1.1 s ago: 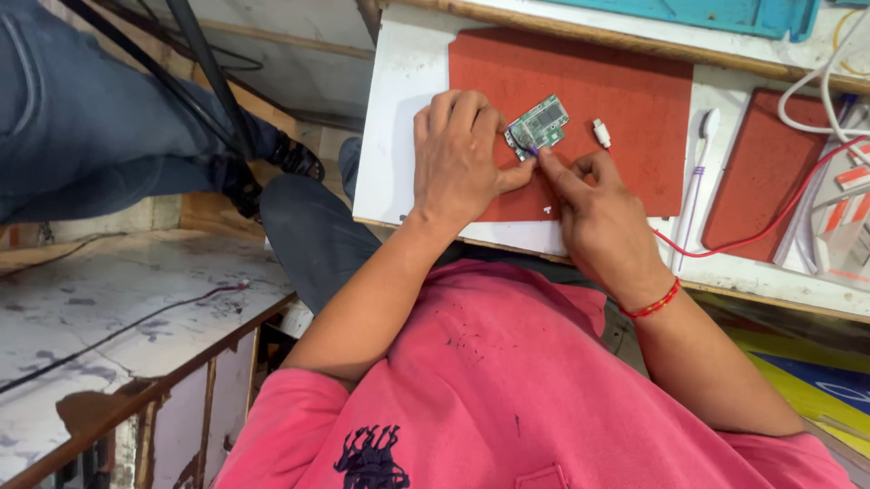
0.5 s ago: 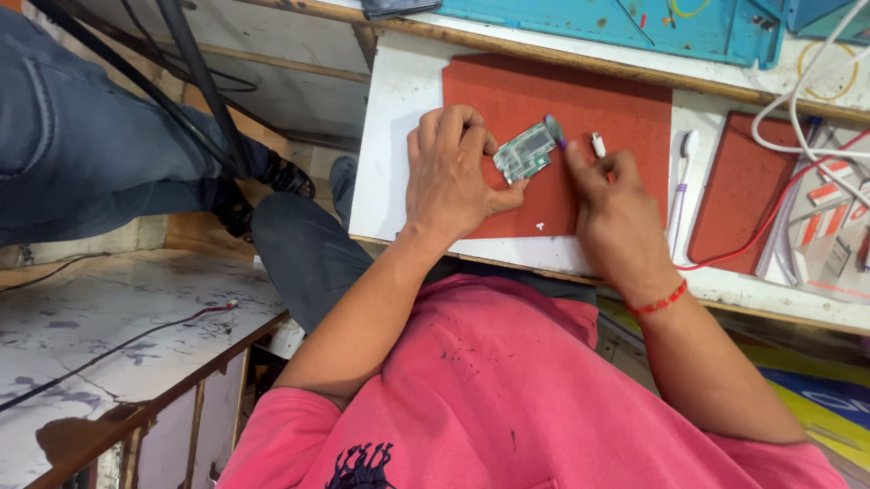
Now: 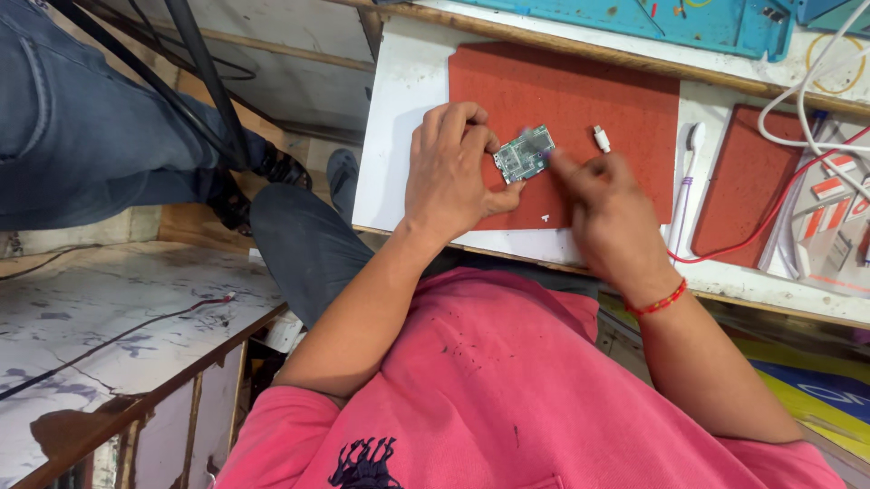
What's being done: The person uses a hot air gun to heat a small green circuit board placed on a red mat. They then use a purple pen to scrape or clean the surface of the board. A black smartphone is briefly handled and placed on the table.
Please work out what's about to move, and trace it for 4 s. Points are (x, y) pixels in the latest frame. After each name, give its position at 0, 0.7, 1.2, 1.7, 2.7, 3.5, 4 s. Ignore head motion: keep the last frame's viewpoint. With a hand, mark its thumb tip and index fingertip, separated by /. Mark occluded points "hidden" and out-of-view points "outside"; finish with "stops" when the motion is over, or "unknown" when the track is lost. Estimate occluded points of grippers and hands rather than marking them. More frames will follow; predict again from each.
purple cleaning toothbrush: (551, 158) (521, 158) (544, 163) (551, 146) (539, 167) (534, 176) (634, 149)
right hand: (577, 204)/(548, 158) (559, 209)/(533, 165) (572, 203)/(544, 158) (566, 192)/(543, 152) (576, 208)/(545, 163) (576, 217)/(552, 165) (642, 177)/(651, 140)

